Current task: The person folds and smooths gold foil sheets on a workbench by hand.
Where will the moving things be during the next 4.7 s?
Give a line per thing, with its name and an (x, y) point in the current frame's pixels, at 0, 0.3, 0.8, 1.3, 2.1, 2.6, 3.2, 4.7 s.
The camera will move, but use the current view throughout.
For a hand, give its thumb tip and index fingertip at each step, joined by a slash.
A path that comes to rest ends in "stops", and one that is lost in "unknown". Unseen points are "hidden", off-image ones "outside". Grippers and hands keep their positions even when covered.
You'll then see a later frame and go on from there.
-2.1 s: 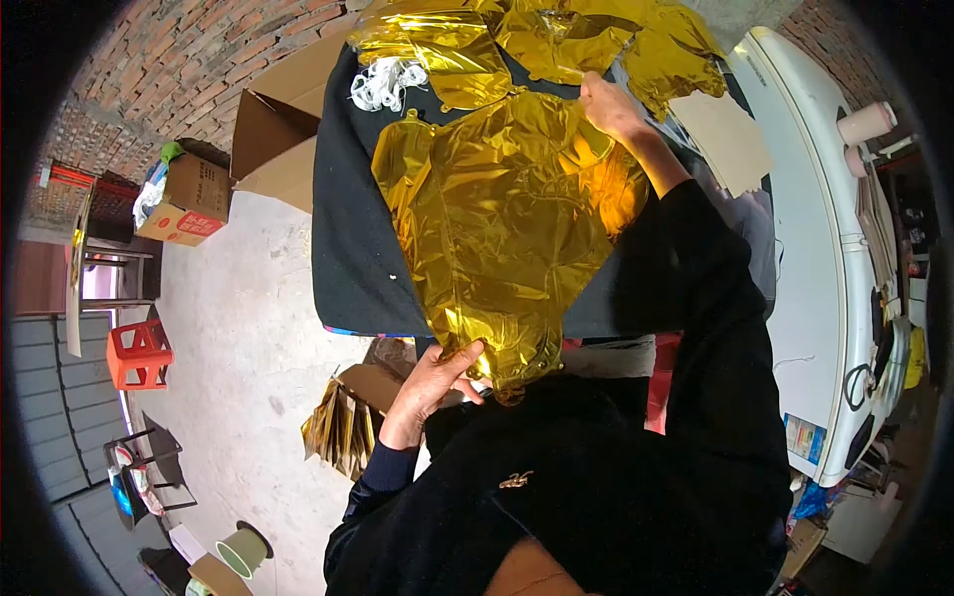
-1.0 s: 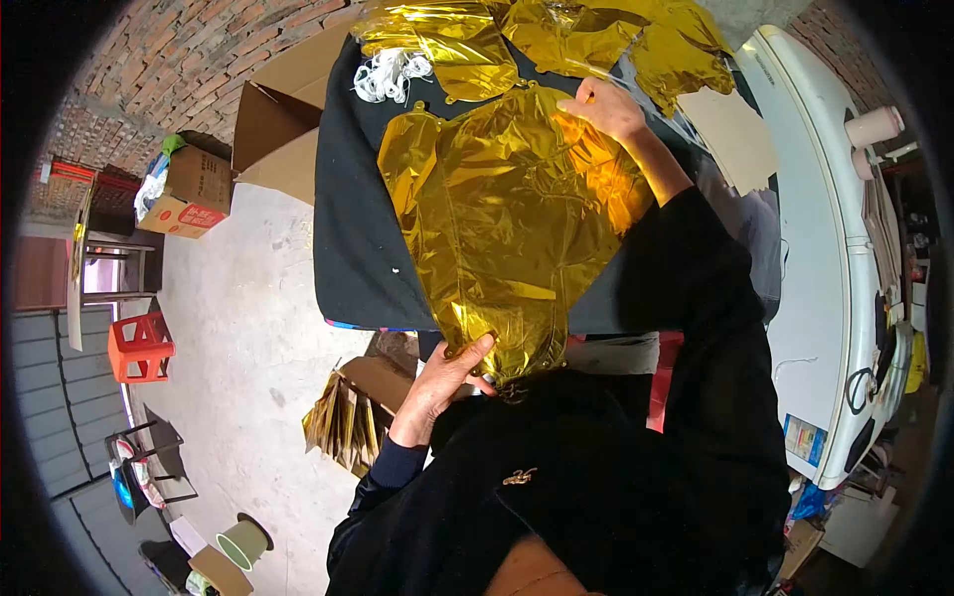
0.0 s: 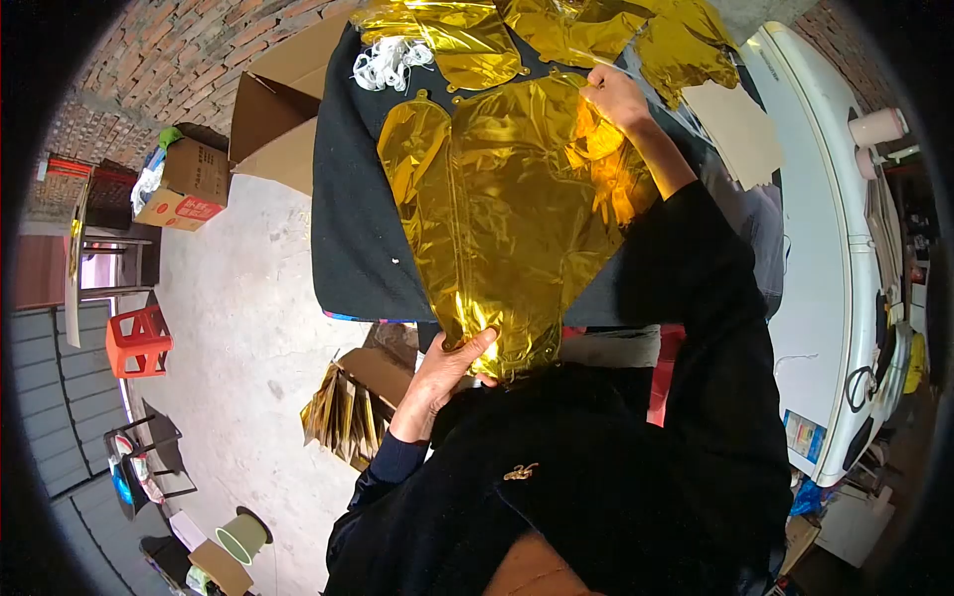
left hand: (492, 334)/(442, 330) (491, 335)/(465, 324) (485, 331)/(473, 329) (440, 278)/(414, 242) (573, 221)/(568, 162) (572, 200)/(563, 149) (576, 201)/(568, 152) (552, 162)/(542, 128)
right hand: (576, 90)/(590, 83) (583, 90)/(595, 73) (598, 83)/(610, 68) (593, 85)/(605, 69) (592, 94)/(616, 72) (600, 95)/(617, 71) (572, 75)/(590, 53) (566, 158)/(559, 147)

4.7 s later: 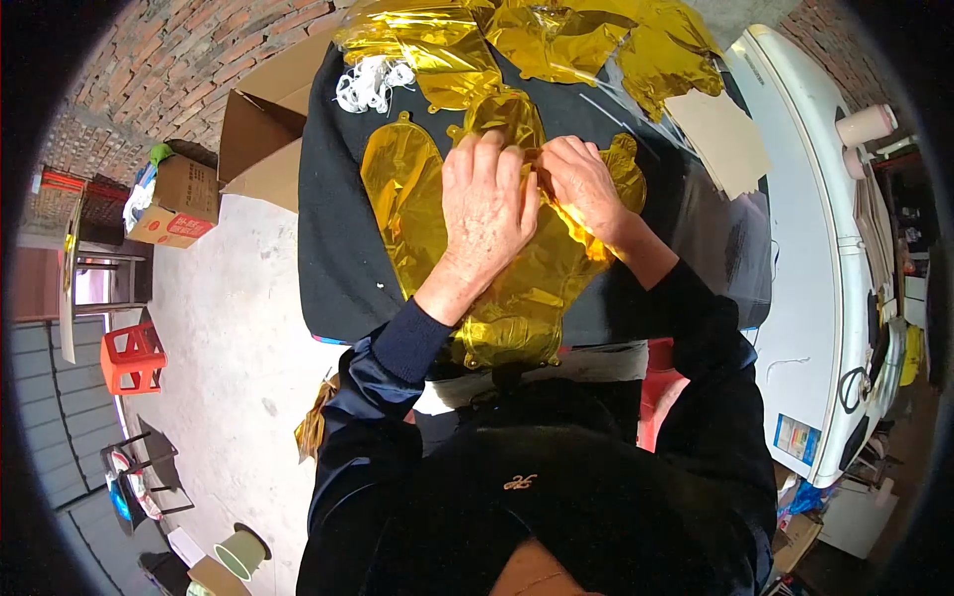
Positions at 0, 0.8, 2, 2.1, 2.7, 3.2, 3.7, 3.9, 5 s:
left hand: (531, 183)/(520, 150) (524, 176)/(535, 133) (549, 192)/(540, 134) (551, 195)/(540, 134) (552, 195)/(541, 133) (545, 175)/(545, 128) (549, 193)/(550, 150) unknown
right hand: (547, 177)/(540, 166) (552, 172)/(546, 159) (589, 231)/(606, 227) (574, 227)/(584, 222) (543, 269)/(540, 249) (542, 273)/(532, 248) (546, 276)/(533, 251) (556, 299)/(544, 276) (600, 221)/(600, 200)

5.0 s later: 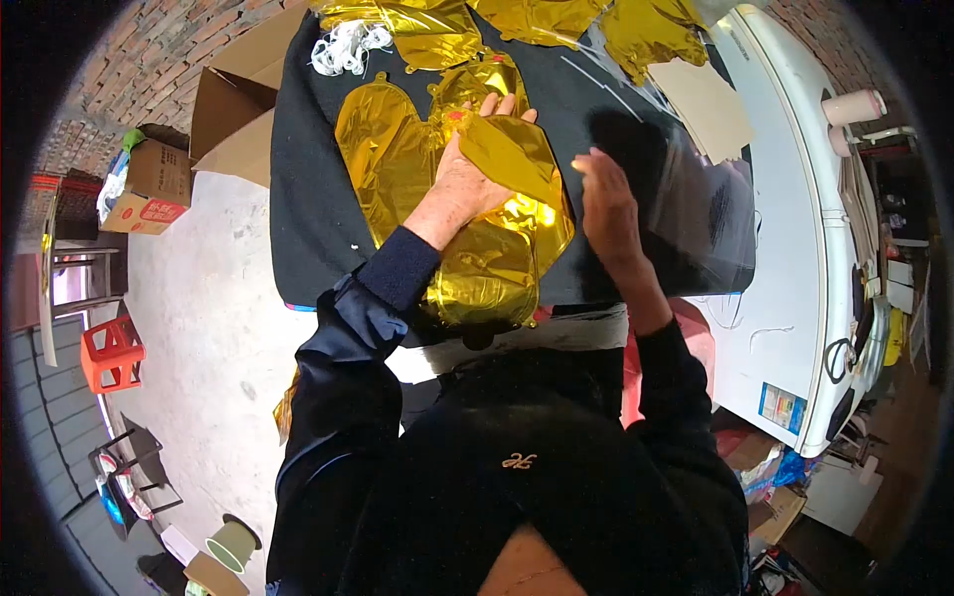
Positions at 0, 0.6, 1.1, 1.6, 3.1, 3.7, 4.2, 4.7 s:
left hand: (529, 161)/(528, 118) (525, 166)/(531, 110) (519, 160)/(528, 112) (467, 100)/(461, 103) (522, 166)/(536, 128) (525, 172)/(537, 128) (528, 172)/(536, 128) unknown
right hand: (582, 179)/(581, 158) (509, 224)/(531, 168) (504, 226)/(529, 171) (506, 225)/(529, 170) (512, 292)/(516, 231) (553, 321)/(557, 305) (531, 307)/(515, 316) (547, 311)/(559, 305)

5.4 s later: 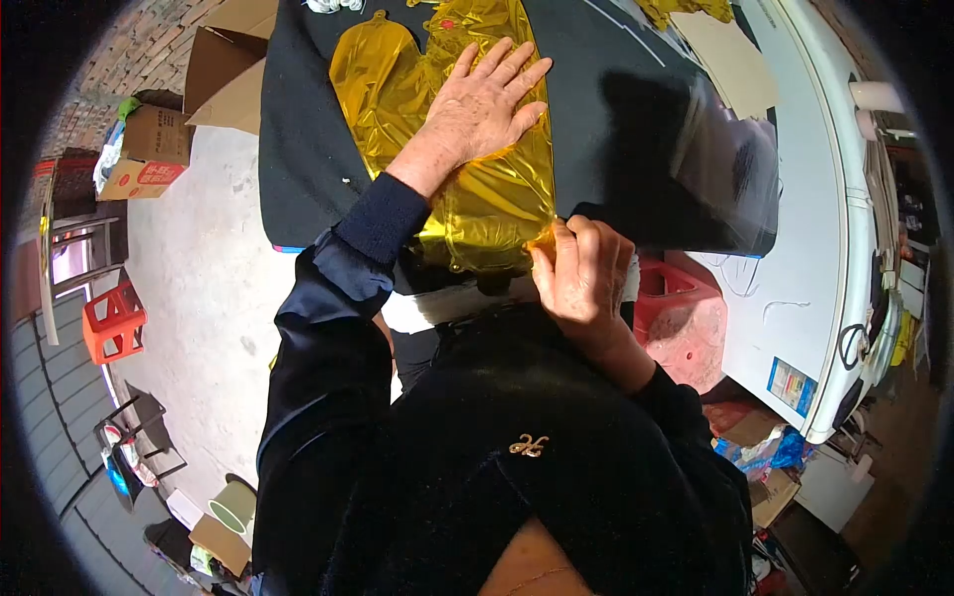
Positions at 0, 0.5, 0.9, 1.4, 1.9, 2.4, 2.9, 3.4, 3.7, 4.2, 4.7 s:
gold foil balloon: (483, 128) (479, 125) (477, 120) (474, 119) (476, 117) (474, 115) (475, 112) (475, 117) (475, 123) (462, 134) (474, 130)
right hand: (537, 254)/(553, 221) (517, 280)/(533, 203) (536, 185)/(533, 170) (534, 131)/(524, 111) (540, 214)/(532, 198) (543, 125)/(538, 107) (535, 65)/(521, 33) (493, 43)/(490, 17) (490, 47)/(490, 23) (482, 74)/(469, 50) (474, 72)/(468, 48)

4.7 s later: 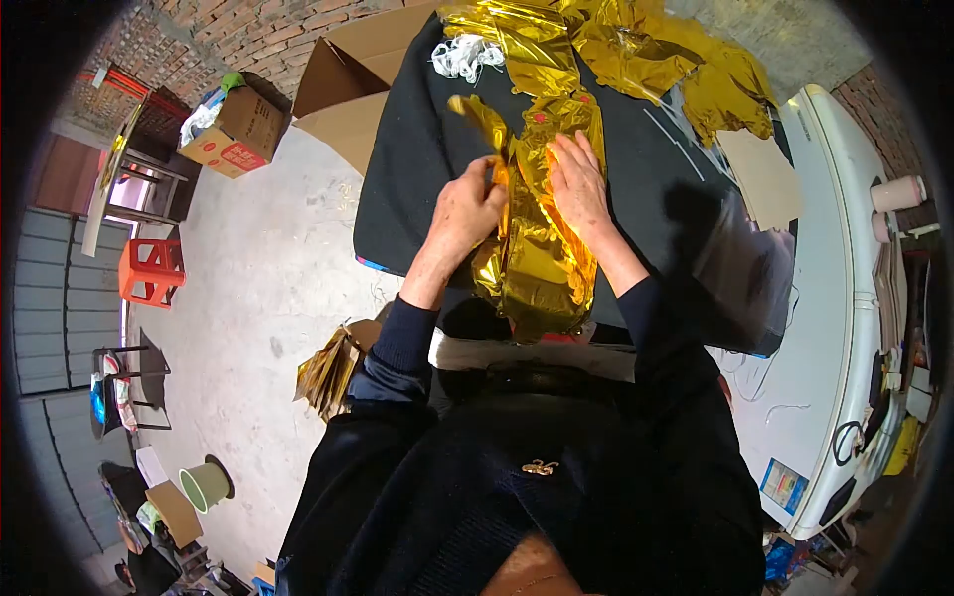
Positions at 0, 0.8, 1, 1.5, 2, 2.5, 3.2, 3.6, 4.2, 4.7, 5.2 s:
left hand: (500, 187)/(489, 162) (514, 263)/(490, 236) (506, 275)/(491, 264) (496, 296)/(482, 293) (509, 322)/(513, 301) (546, 260)/(546, 207) (483, 301)/(478, 307) (496, 312)/(496, 323) (491, 297)/(488, 311) (550, 204)/(535, 155) (554, 195)/(545, 151)
right hand: (554, 164)/(553, 143) (556, 158)/(562, 159) (557, 156)/(563, 158) (561, 158)/(568, 160) (564, 158)/(572, 156) stops

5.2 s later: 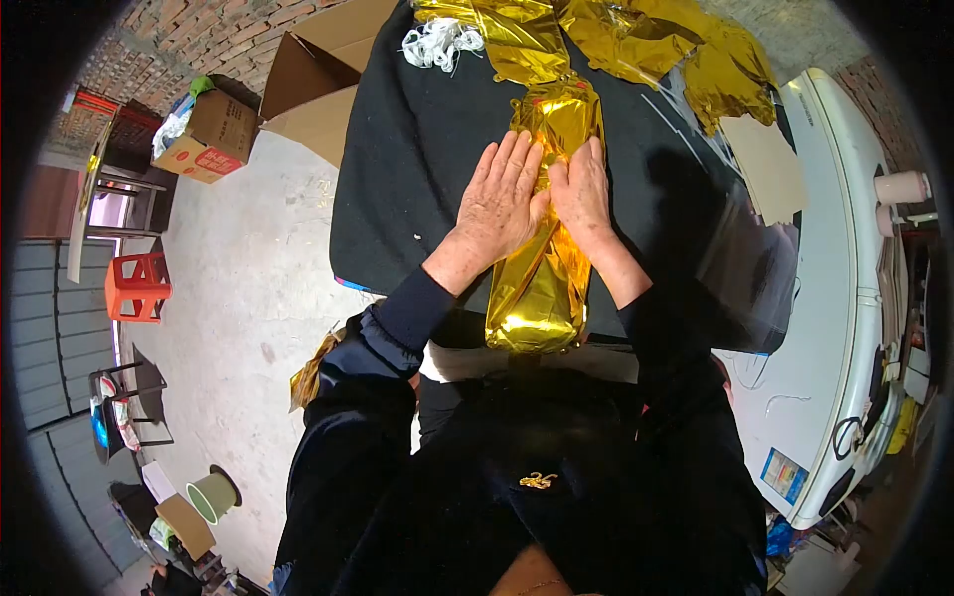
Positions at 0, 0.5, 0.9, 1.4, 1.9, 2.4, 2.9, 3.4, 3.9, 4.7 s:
left hand: (546, 196)/(534, 147) (546, 187)/(541, 142) (555, 192)/(550, 142) (564, 199)/(555, 146) (568, 198)/(558, 146) unknown
right hand: (557, 158)/(571, 149) (559, 160)/(572, 151) (557, 152)/(570, 142) (557, 165)/(551, 125) (554, 131)/(547, 94) (588, 119)/(596, 118) (589, 115)/(580, 105) (572, 90)/(563, 86) (565, 100)/(559, 86) (580, 108)/(561, 85)

